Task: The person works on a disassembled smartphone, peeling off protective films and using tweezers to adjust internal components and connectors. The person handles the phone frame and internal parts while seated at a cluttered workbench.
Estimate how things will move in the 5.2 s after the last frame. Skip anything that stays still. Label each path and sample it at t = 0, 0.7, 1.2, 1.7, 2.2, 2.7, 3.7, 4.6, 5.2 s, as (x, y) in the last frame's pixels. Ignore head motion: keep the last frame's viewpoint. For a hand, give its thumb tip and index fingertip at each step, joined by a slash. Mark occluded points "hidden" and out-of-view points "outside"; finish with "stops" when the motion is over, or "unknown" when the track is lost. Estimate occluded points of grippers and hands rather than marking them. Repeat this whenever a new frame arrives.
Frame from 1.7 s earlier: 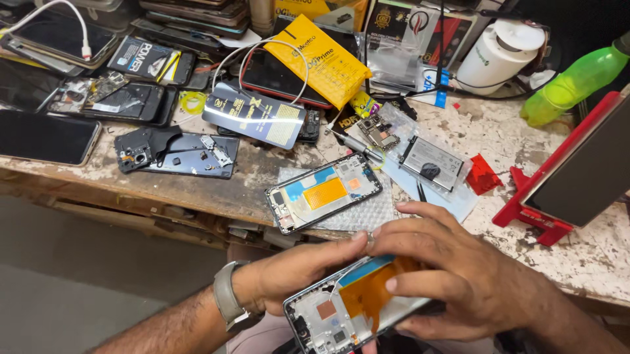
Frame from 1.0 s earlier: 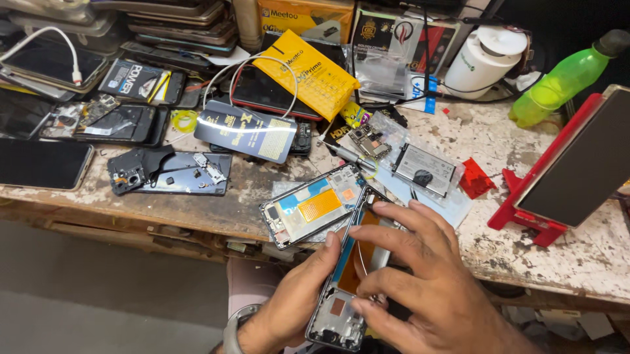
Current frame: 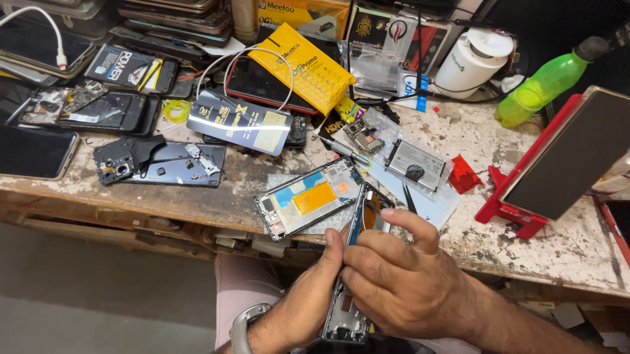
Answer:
black tweezers: (409, 201) (409, 201) (409, 201) (423, 209) (464, 231) hidden hidden hidden hidden
left hand: (326, 237)/(363, 234) (336, 241)/(373, 243) (333, 242)/(373, 237) (307, 233)/(360, 220) (308, 226)/(377, 233) (319, 224)/(381, 225) (320, 230)/(382, 234) (324, 231)/(383, 234) (329, 232)/(385, 234)
right hand: (351, 284)/(347, 271) (362, 294)/(358, 276) (372, 284)/(368, 271) (413, 220)/(428, 196) (474, 212)/(469, 196) (390, 310)/(389, 293) (379, 292)/(406, 282) (378, 293)/(414, 293) (380, 294)/(416, 296)

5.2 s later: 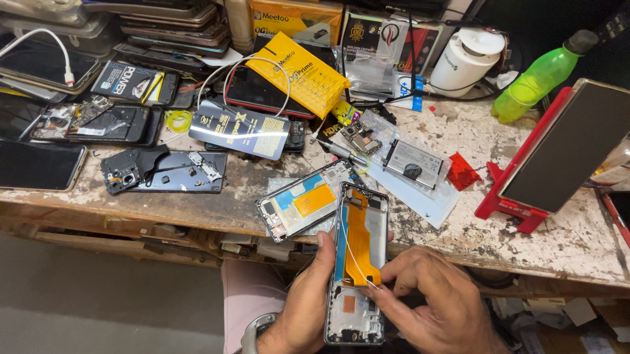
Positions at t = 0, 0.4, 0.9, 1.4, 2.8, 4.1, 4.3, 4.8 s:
phone frame with long orange flex cable: (357, 265) (360, 266) (360, 267) (361, 266) (362, 275) stops
left hand: (321, 232)/(377, 233) (325, 235)/(378, 235) (322, 236)/(377, 236) (326, 237)/(374, 237) (328, 245)/(371, 240) (327, 249)/(370, 247) stops
right hand: (374, 292)/(407, 292) (376, 292)/(411, 297) (375, 295)/(412, 290) (379, 295)/(408, 290) (418, 342)/(395, 313) (385, 318)/(367, 289) (379, 312)/(368, 289) (374, 310)/(367, 291)

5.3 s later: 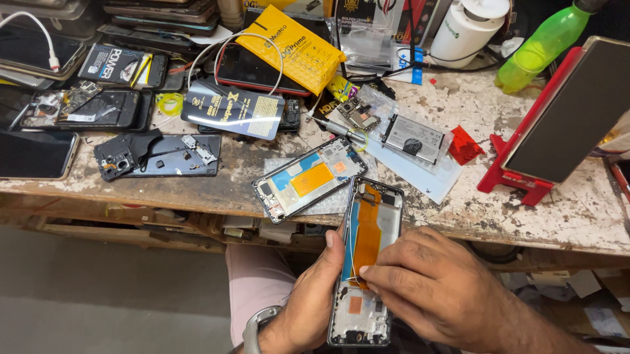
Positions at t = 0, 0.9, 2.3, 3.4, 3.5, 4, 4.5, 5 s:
phone frame with long orange flex cable: (366, 263) (371, 265) (365, 269) (376, 257) (377, 258) (377, 261) stops
black tweezers: hidden hidden (459, 211) (442, 204) stops
thin blue adhesive strip: (350, 244) (350, 244) (350, 244) (350, 244) (350, 244) (350, 244) (350, 244) (417, 236)
left hand: (327, 234)/(374, 231) (332, 236)/(375, 222) (343, 269)/(375, 231) (353, 255)/(384, 222) (356, 255)/(377, 222) (361, 263)/(378, 228) stops
right hand: (374, 294)/(368, 275) (381, 287)/(378, 272) (436, 201)/(439, 187) (384, 305)/(389, 286) (383, 293)/(391, 276) (378, 268)/(381, 246) (386, 259)/(391, 248) (412, 258)/(416, 248)

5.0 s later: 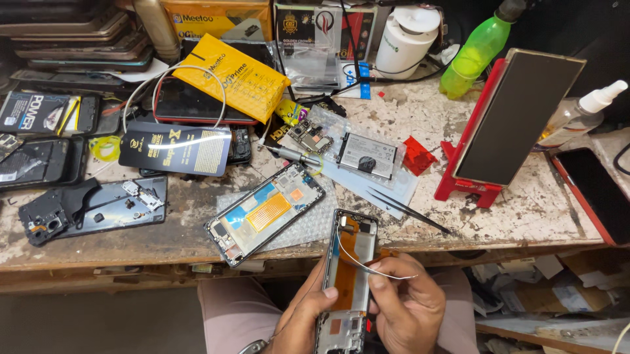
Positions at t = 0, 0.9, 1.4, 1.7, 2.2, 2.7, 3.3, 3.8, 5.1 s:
phone frame with long orange flex cable: (346, 287) (324, 268) (237, 67) (234, 70) (234, 77) stops
phone frame with orange rectangle and blue film: (265, 213) (265, 213) (265, 213) (265, 213) (265, 213) (263, 211) (274, 225) (278, 226) (266, 226)
thin blue adhesive strip: (372, 263) (478, 238) (470, 245) (452, 254) (424, 253) (386, 243) (351, 231) (342, 209) (277, 205)
black Super X screen protector: (175, 148) (175, 148) (175, 148) (145, 148) (146, 162) (164, 170) stops
left hand: (327, 292)/(341, 252) (302, 287)/(323, 242) (215, 50)/(222, 43) (221, 49)/(222, 48) (227, 77)/(196, 58) (253, 255)/(225, 184) (308, 283)/(248, 220) (282, 295)/(233, 217) (292, 294)/(224, 246)
right hand: (376, 279)/(378, 268) (498, 245)/(500, 236) (481, 248)/(480, 240) (473, 256)/(474, 252) (441, 254)/(443, 254) (420, 245)/(422, 243) (389, 233)/(391, 232) (387, 210)/(382, 207) (324, 192)/(322, 189)

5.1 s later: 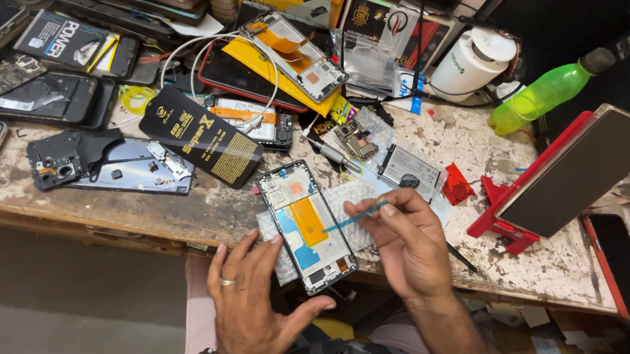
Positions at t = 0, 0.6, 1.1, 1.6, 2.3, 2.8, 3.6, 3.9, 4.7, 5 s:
thin blue adhesive strip: (355, 217) (361, 234) (359, 257) (369, 243) (359, 240) (354, 238) (350, 237) (353, 240) (346, 247) (348, 243)
left hand: (330, 304)/(273, 240) (313, 283)/(292, 250) (317, 288)/(314, 277) (330, 257)/(329, 245) (323, 235)/(314, 236) (320, 233)/(314, 234) (318, 226)/(315, 224) (320, 231)/(315, 228) (315, 235)/(310, 234) (312, 246)/(306, 245)
right hand: (388, 208)/(386, 204) (384, 245)/(390, 237) (370, 276)/(383, 276) (412, 245)/(406, 239) (384, 261)/(401, 225) (387, 252)/(382, 238) (381, 251)/(378, 250) (379, 254)/(382, 253) (374, 255)/(371, 244) (382, 241)/(385, 228)

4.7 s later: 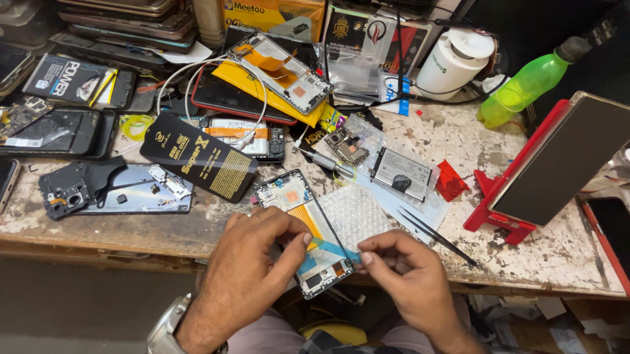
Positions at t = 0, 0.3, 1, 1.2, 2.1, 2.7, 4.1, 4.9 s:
thin blue adhesive strip: (337, 251) (338, 246) (341, 246) (346, 245) (338, 228) (314, 230) stops
left hand: (304, 241)/(300, 240) (303, 252)/(297, 251) (309, 267)/(303, 260) (321, 280)/(315, 267) (320, 292)/(315, 277) (304, 294)/(290, 268) (311, 295)/(304, 261) (315, 295)/(308, 260)
right hand: (366, 257)/(363, 246) (373, 243)/(375, 230) (377, 235)/(369, 225) (377, 230)/(371, 222) (347, 203)/(346, 190) (322, 204)/(323, 194) (322, 208)/(323, 199) (320, 212)/(322, 202)

